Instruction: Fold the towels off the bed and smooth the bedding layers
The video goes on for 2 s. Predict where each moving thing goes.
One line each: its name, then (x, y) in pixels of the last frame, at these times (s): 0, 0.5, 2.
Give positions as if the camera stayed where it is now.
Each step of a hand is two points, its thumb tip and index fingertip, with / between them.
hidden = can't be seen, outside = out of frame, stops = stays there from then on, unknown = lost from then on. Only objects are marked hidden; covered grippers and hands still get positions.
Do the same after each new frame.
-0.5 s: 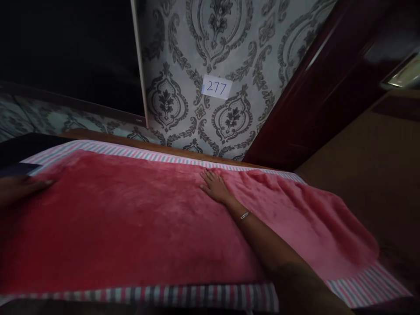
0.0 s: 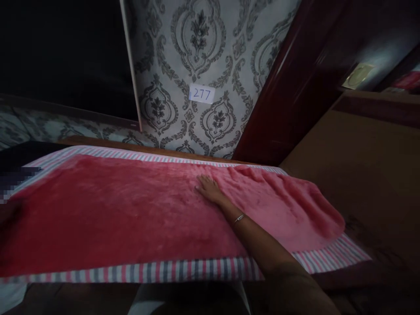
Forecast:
right hand: (195, 187)/(198, 176) (213, 179)/(210, 171) (209, 176)/(209, 179)

